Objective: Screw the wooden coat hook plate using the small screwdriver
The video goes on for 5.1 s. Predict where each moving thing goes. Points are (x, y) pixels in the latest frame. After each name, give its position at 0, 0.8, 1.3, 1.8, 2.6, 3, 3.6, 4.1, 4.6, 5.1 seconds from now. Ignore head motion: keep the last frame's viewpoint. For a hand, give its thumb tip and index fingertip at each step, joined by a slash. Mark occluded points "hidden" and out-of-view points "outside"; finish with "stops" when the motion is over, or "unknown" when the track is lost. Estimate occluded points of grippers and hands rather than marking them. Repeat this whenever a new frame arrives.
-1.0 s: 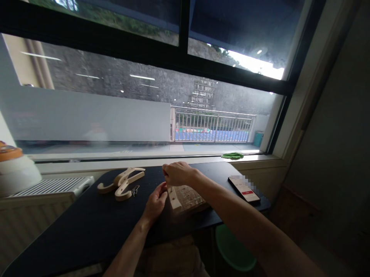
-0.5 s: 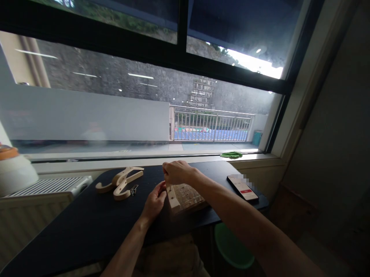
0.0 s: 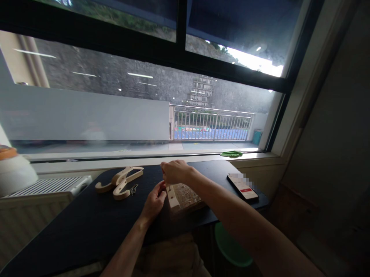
right hand: (164, 178)/(164, 172) (165, 178)/(167, 172) (164, 174)/(164, 169) (162, 171)/(167, 170) (168, 174)/(171, 172) (171, 173)/(172, 171) (169, 184)/(170, 177) (169, 181)/(170, 177) (167, 181)/(168, 177) (169, 178)/(169, 173)

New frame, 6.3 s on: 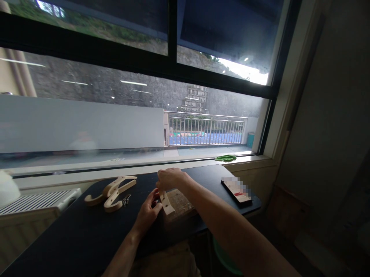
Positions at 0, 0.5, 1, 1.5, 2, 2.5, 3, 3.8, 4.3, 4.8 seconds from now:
right hand: (158, 186)/(161, 181) (161, 183)/(163, 180) (159, 183)/(162, 180) (156, 183)/(161, 177) (159, 179)/(163, 176) (155, 181)/(158, 178) (160, 177)/(165, 177) (158, 179)/(161, 178) (159, 182)/(162, 177) (160, 182)/(163, 175)

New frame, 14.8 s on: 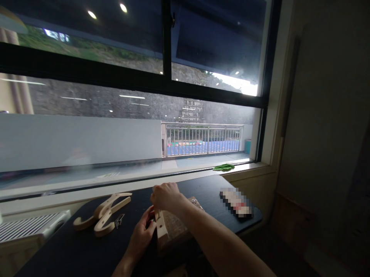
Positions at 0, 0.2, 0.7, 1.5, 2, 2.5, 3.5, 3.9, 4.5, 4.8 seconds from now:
right hand: (153, 196)/(157, 195) (152, 198)/(155, 196) (154, 200)/(157, 194) (153, 202)/(157, 196) (155, 204)/(159, 194) (157, 203)/(158, 199) (154, 196)/(155, 190) (150, 197)/(155, 194) (154, 196)/(156, 191) (156, 194)/(158, 191)

